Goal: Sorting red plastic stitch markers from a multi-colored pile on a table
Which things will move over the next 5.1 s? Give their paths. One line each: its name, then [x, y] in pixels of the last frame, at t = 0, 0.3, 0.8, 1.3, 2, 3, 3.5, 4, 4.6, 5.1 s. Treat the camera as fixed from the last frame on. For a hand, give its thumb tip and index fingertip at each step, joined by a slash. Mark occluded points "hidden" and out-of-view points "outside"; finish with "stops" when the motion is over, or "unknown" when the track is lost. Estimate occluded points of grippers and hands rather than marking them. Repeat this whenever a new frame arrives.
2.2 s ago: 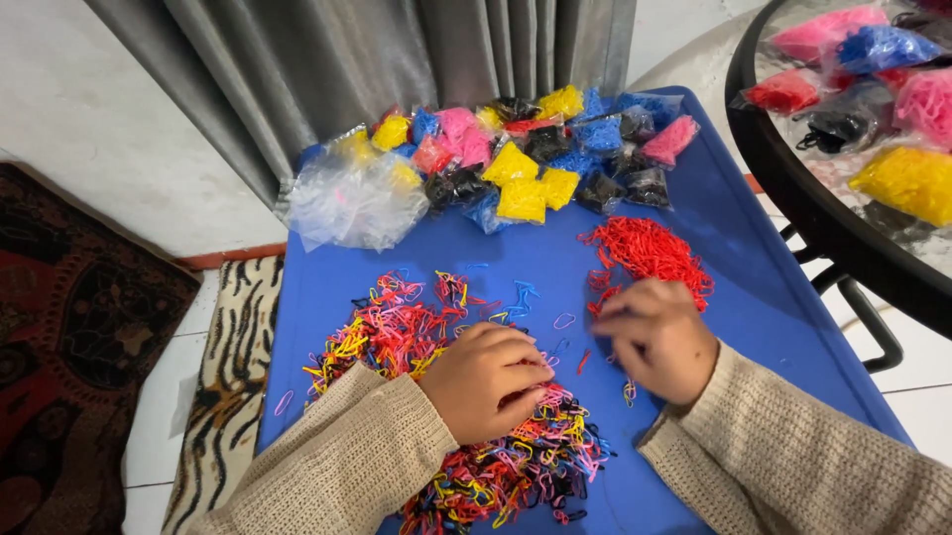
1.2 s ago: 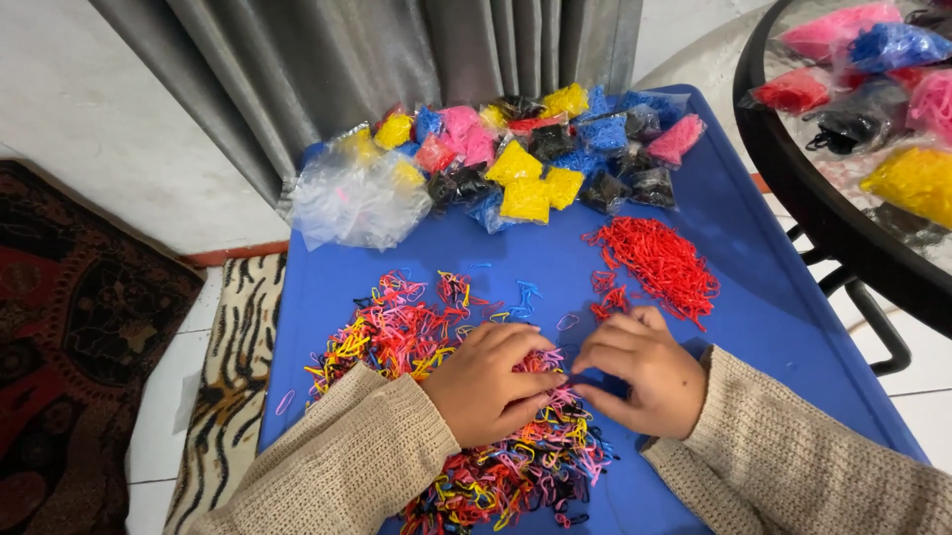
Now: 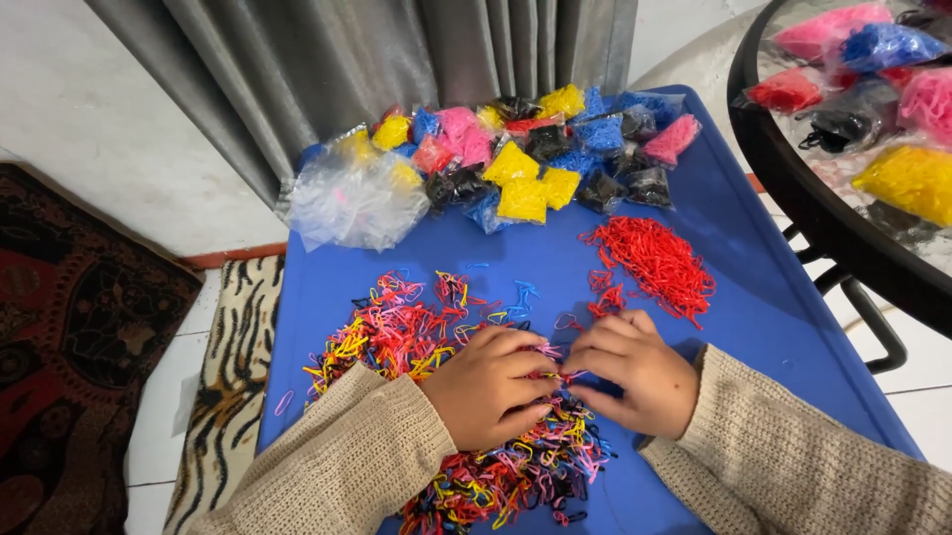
red stitch marker: [565, 376] [566, 375] [583, 343] [613, 295] hidden hidden hidden hidden hidden hidden
left hand: [549, 407]/[557, 389] [549, 408]/[561, 389] [551, 406]/[560, 391] [549, 406]/[558, 392] [548, 408]/[558, 392] [549, 406]/[573, 373] [549, 405]/[565, 382] [548, 406]/[577, 381] [553, 423]/[579, 404] [552, 409]/[569, 385]
right hand: [567, 390]/[564, 371] [572, 375]/[569, 375] [588, 345]/[584, 342] [622, 293]/[618, 289] [608, 314]/[609, 295] [632, 304]/[601, 308] [636, 293]/[613, 299] [616, 326]/[600, 344] [577, 373]/[585, 366] [601, 353]/[596, 353]

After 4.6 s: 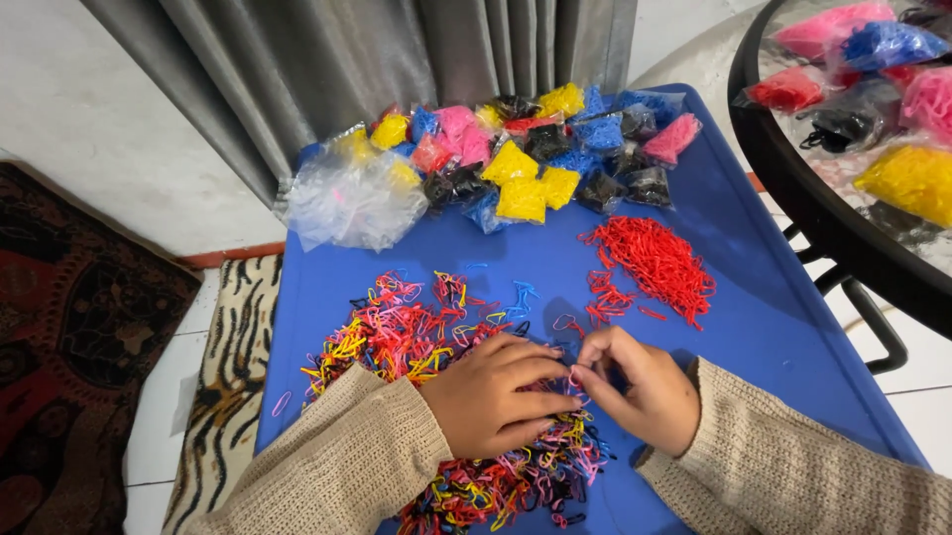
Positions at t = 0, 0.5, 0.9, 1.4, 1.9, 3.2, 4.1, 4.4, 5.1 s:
red stitch marker: [577, 327] [577, 327] [577, 327] [577, 327] [616, 306] hidden hidden hidden hidden
clump of pink and red stitch markers: hidden hidden hidden hidden hidden [525, 364] [530, 361] [536, 367] [553, 374]
left hand: [552, 425]/[578, 405] [551, 410]/[568, 386] [553, 407]/[573, 381] [550, 416]/[565, 400] [549, 415]/[565, 403] [489, 346]/[520, 340] [525, 367]/[530, 359] [540, 373]/[542, 359] [553, 395]/[563, 353]
right hand: [576, 374]/[584, 367] [600, 354]/[596, 354] [563, 398]/[566, 377] [623, 316]/[591, 312] [617, 314]/[618, 311] [571, 380]/[557, 358] [563, 420]/[561, 422] [563, 386]/[560, 354] [567, 376]/[556, 364]

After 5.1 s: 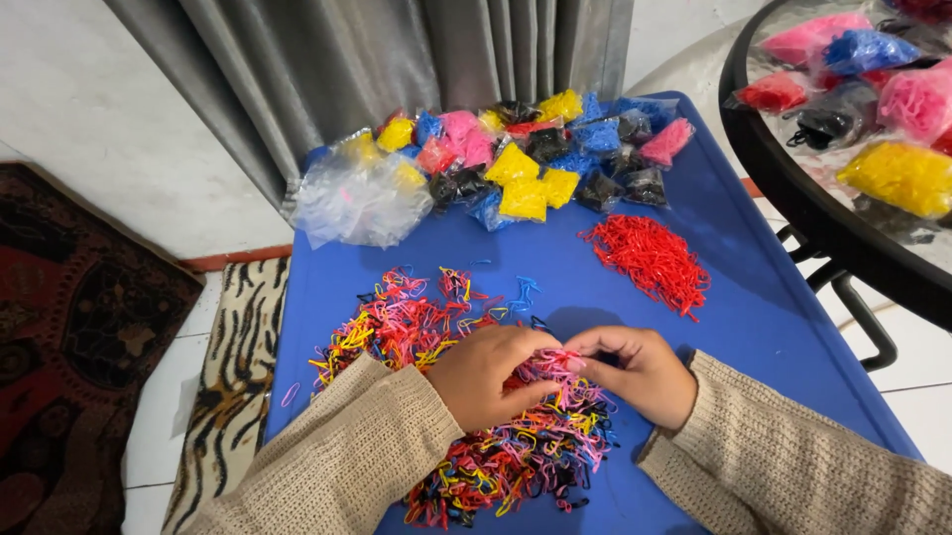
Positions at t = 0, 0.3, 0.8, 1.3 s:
left hand: [554, 383]/[564, 344] [559, 393]/[562, 359] [551, 376]/[550, 373] [563, 397]/[546, 374]
right hand: [567, 368]/[557, 356] [562, 375]/[554, 367] [560, 376]/[551, 374] [567, 375]/[560, 380]

